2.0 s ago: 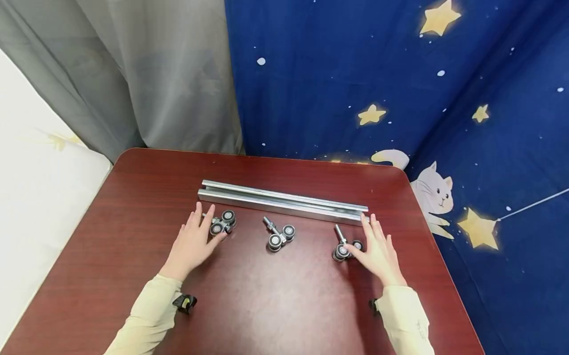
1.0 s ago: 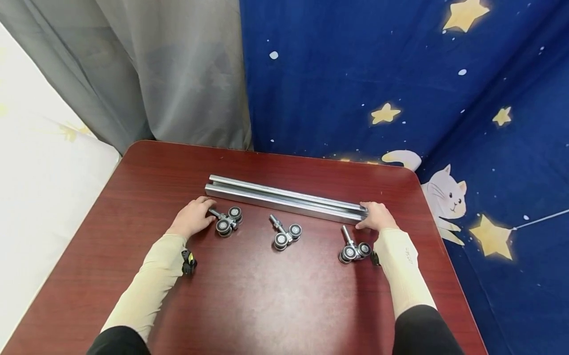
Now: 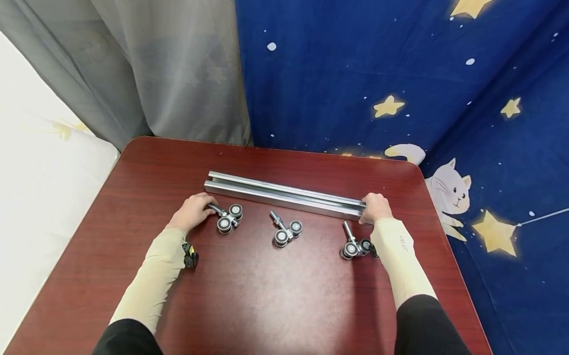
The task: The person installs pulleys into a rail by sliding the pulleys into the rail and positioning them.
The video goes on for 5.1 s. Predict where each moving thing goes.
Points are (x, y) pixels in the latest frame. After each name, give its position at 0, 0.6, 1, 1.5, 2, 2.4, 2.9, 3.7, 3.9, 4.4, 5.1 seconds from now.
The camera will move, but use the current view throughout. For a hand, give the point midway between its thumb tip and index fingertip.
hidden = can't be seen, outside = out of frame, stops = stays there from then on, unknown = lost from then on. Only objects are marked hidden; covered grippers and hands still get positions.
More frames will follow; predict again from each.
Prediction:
metal four-wheel pulley with bolt: (228, 217) (232, 220) (240, 226) (242, 226) (241, 226) (235, 227) (220, 219) (187, 193) (189, 188) (193, 179) (203, 177)
left hand: (210, 209) (215, 209) (233, 216) (239, 218) (237, 220) (231, 220) (210, 210) (175, 181) (176, 175) (180, 166) (193, 164)

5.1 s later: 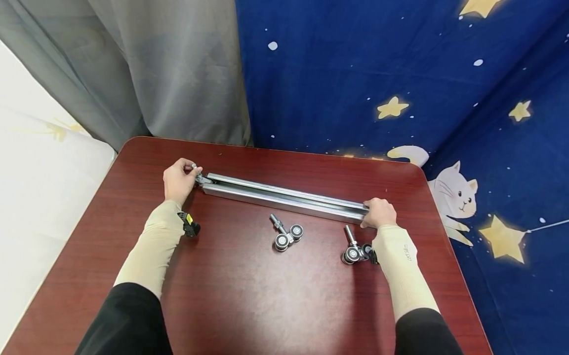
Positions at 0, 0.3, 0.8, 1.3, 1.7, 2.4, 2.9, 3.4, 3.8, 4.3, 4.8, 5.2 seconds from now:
metal four-wheel pulley with bolt: (202, 179) (207, 180) (221, 181) (234, 183) (234, 184) (234, 184) (234, 184) (232, 184) (232, 184) (238, 185) (254, 189) (267, 192)
left hand: (191, 166) (199, 168) (214, 171) (228, 176) (226, 178) (220, 187) stops
right hand: (360, 214) (360, 214) (360, 214) (359, 214) (360, 214) (358, 217) (277, 185) (222, 177) (222, 179) (231, 180) (248, 184) (263, 186)

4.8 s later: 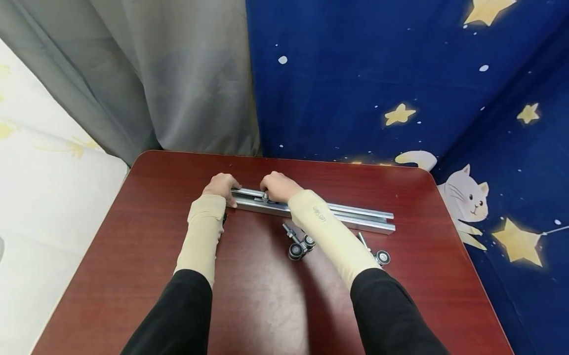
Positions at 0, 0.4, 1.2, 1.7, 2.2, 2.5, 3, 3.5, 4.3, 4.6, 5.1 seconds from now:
metal four-wheel pulley with bolt: (265, 197) (279, 200) (308, 205) (330, 208) (347, 211) (362, 214) (379, 217) stops
left hand: (233, 196) (233, 196) (233, 196) (234, 195) (233, 196) (233, 196) (234, 195) (234, 196) (234, 195) (234, 194) (260, 213)
right hand: (260, 192) (275, 194) (307, 199) (331, 203) (350, 206) (365, 208) (385, 211) (387, 211) (379, 219) stops

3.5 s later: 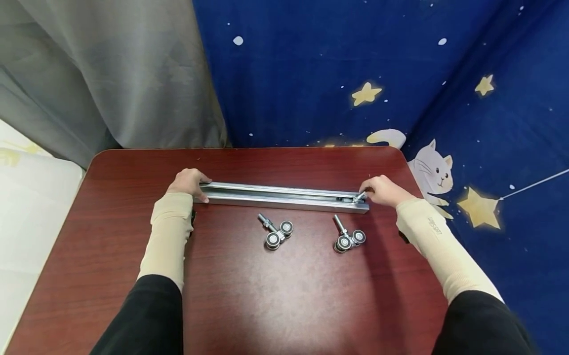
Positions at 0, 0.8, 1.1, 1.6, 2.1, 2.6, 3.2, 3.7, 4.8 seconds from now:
left hand: (203, 191) (203, 191) (204, 190) (232, 206) (257, 217) (258, 218) (256, 209) (265, 212) (269, 223)
right hand: (359, 194) (352, 202) stops

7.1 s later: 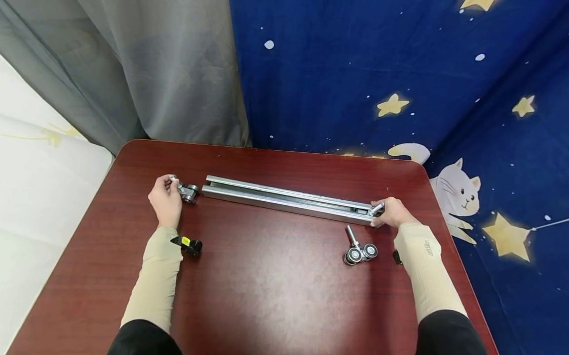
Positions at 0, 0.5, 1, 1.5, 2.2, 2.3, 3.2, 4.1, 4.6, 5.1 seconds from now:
metal four-wheel pulley with bolt: (186, 191) (196, 184) (203, 183) (219, 184) (229, 185) stops
left hand: (168, 177) (181, 168) (188, 168) (209, 173) (222, 177) (222, 176) (213, 187) stops
right hand: (368, 215) (368, 215) (368, 214) (368, 215) (367, 215) (368, 215) (367, 215) (306, 176) (233, 176) (217, 179)

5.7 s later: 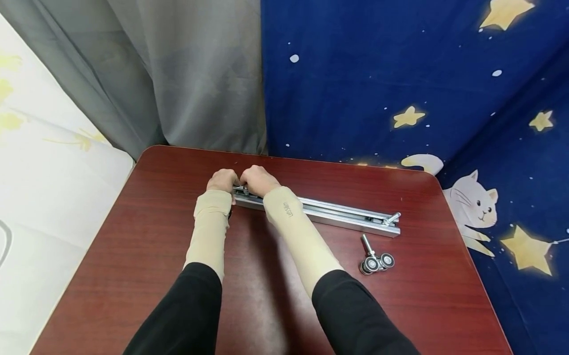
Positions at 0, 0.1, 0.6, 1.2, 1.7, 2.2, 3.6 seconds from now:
metal four-wheel pulley with bolt: (245, 190) (246, 191) (248, 191) (259, 194) (271, 196) (284, 199) (298, 201)
right hand: (240, 185) (239, 185) (241, 187) (252, 189) (264, 192) (280, 194) (295, 196)

